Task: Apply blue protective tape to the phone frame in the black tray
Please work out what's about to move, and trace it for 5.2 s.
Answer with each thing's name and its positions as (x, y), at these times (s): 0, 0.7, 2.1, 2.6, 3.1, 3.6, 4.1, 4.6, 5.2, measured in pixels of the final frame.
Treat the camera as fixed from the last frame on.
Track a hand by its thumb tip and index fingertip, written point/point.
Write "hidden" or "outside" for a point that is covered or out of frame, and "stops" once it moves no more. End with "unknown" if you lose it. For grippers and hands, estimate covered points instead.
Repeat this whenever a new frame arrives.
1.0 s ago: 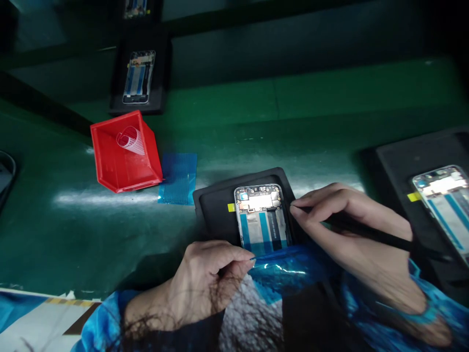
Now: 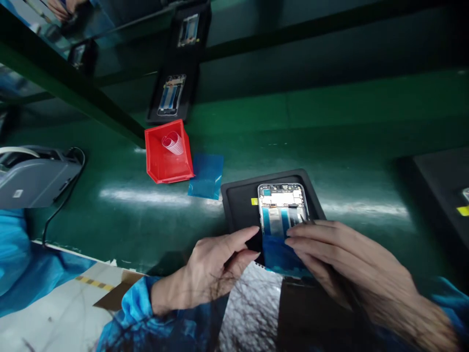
black tweezers: (344, 286) (362, 290) (375, 305) (393, 263) (411, 222) (373, 181) (370, 188) (366, 198) (362, 194)
blue tape strip with white backing sheet: (267, 279) (285, 264) (286, 274) (279, 277) (296, 269) (298, 257) (299, 257) (297, 258) (304, 263)
left hand: (253, 253)/(259, 230) (264, 246)/(277, 217) (277, 251)/(284, 249) (280, 255)/(290, 253) (288, 257)/(285, 254) (285, 260)/(292, 258) (288, 259)/(291, 256) (286, 259)/(289, 256) (284, 300)/(296, 296)
right hand: (298, 244)/(282, 244) (284, 246)/(287, 244) (344, 276)/(351, 306) unknown

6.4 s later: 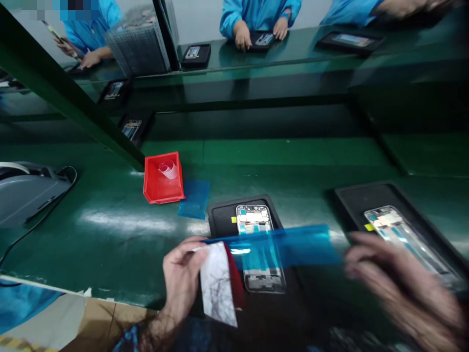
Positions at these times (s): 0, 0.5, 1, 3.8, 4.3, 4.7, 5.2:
black tweezers: hidden (379, 254) hidden hidden (276, 256) (274, 251) (277, 256)
blue tape strip with white backing sheet: (249, 256) (215, 220) (245, 281) (250, 280) stops
black tray with phone frame: (253, 244) (290, 203) (252, 148) stops
left hand: (208, 246)/(207, 251) (172, 223)/(176, 226) (222, 256)/(219, 258) (253, 269)/(258, 262) stops

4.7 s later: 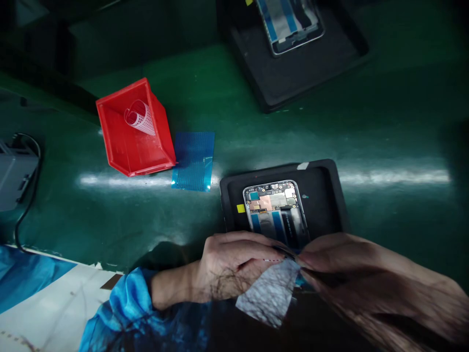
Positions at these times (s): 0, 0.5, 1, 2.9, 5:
right hand: (343, 276)/(335, 313) (341, 272)/(350, 312) (343, 284)/(345, 320) (322, 284)/(338, 314) unknown

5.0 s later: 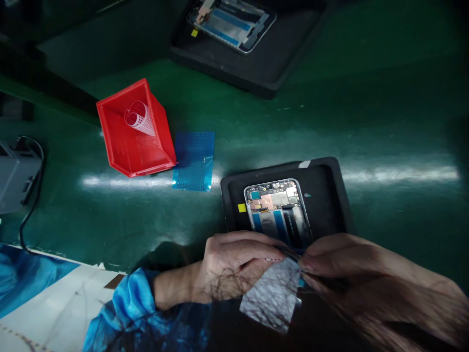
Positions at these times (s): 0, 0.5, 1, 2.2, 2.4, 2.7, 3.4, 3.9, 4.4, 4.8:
black tweezers: hidden hidden hidden (343, 282) (349, 272) (404, 243) (421, 196) (410, 189) stops
blue tape strip with white backing sheet: (277, 289) (277, 290) (278, 290) (278, 290) (280, 288) (287, 281) (298, 275) stops

